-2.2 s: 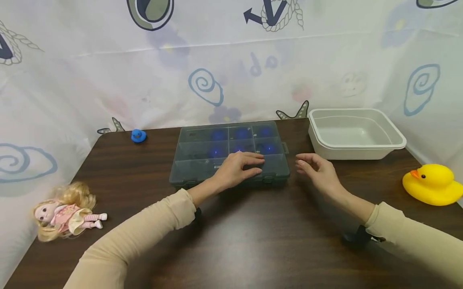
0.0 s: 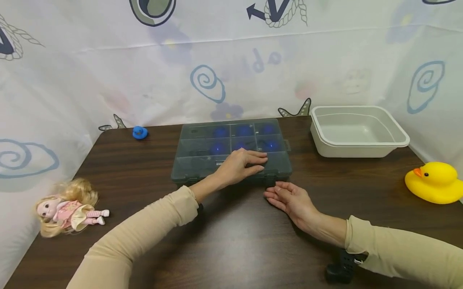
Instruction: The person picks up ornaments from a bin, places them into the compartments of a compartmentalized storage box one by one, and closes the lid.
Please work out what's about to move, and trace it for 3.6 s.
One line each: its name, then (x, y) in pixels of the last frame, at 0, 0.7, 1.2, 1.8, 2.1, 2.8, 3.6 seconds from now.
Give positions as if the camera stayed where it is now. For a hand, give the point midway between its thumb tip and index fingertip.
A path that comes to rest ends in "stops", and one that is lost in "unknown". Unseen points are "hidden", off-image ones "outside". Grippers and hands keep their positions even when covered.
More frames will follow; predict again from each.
left hand: (260, 164) (260, 164) (224, 162) (180, 164) stops
right hand: (269, 186) (264, 180) (253, 187) (204, 194) (196, 192) (194, 193) (184, 187)

